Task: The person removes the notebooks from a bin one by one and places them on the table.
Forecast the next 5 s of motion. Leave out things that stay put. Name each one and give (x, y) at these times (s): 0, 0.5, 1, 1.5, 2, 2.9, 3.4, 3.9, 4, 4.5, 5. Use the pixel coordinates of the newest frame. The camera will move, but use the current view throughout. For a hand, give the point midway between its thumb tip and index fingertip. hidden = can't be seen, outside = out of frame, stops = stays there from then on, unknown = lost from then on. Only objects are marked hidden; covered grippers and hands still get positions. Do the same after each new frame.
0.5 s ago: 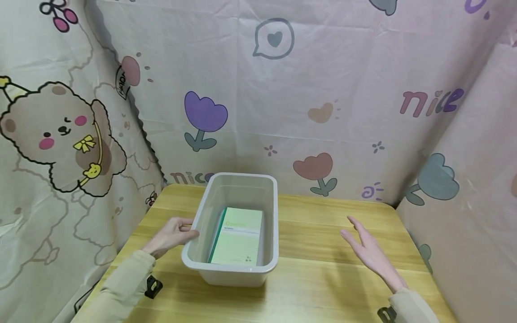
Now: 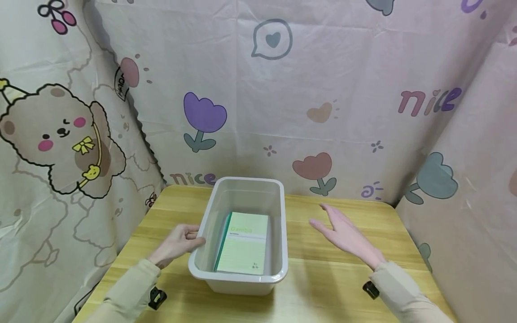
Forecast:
white plastic bin: (242, 234) (245, 237) (248, 240) (249, 241) stops
right hand: (313, 212) (285, 200) (261, 199) (241, 203) (234, 216) (233, 230) (232, 230) (232, 228) (231, 227) (230, 226) (232, 216)

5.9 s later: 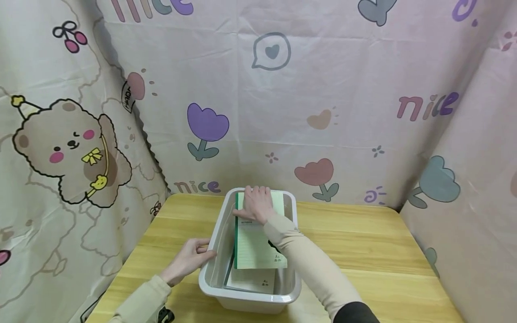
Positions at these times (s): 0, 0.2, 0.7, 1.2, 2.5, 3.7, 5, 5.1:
green notebook: (261, 230) (263, 224) (271, 200) (312, 197) (326, 236) (326, 242) stops
right hand: (237, 206) (238, 199) (247, 171) (287, 171) (306, 213) (305, 204) (259, 179) (254, 181)

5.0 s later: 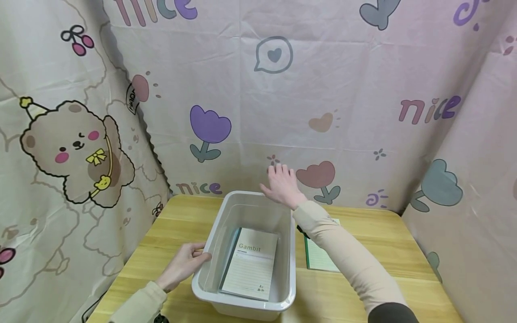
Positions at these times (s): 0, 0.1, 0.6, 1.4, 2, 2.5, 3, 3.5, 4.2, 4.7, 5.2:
right hand: (260, 181) (255, 182) (237, 203) (240, 217) (242, 222) (244, 230) (236, 235) (235, 241) (235, 242) (235, 240) (234, 238)

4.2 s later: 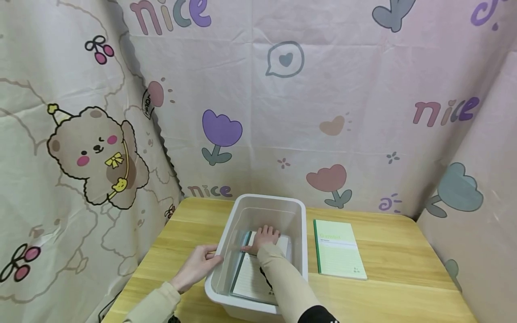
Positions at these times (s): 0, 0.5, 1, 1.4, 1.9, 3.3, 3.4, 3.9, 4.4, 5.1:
gray-beige notebook: (259, 266) (259, 266) (258, 263) (259, 262) (262, 258) (272, 230) (274, 226) (288, 212) (329, 217) (383, 241)
right hand: (246, 244) (246, 243) (244, 240) (243, 239) (245, 233) (246, 203) (247, 198) (261, 181) (301, 190) (358, 217)

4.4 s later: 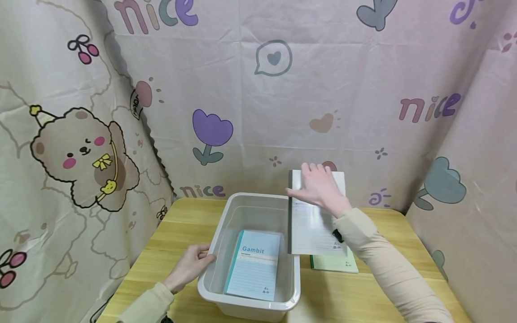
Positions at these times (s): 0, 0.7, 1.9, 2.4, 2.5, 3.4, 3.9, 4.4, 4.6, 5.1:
gray-beige notebook: (317, 213) (371, 235) (379, 252) stops
right hand: (292, 188) (348, 213) (359, 213) (341, 207) (332, 206) (279, 205) (251, 211) (237, 221) (238, 224) (239, 239)

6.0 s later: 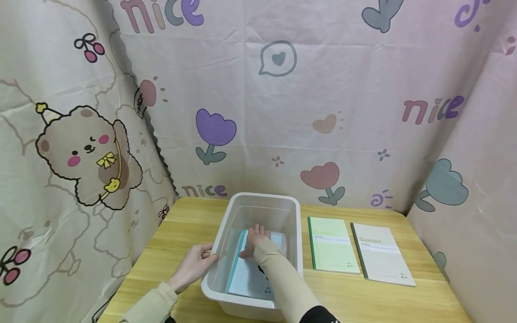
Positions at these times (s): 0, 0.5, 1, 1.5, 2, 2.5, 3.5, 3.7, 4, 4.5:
light blue notebook: (254, 264) (254, 264) (255, 264) (254, 265) (254, 264) (254, 264) (254, 260) (254, 258) (261, 251) (265, 241)
right hand: (240, 246) (241, 247) (241, 246) (241, 244) (241, 244) (240, 246) (237, 242) (236, 236) (238, 231) (236, 219)

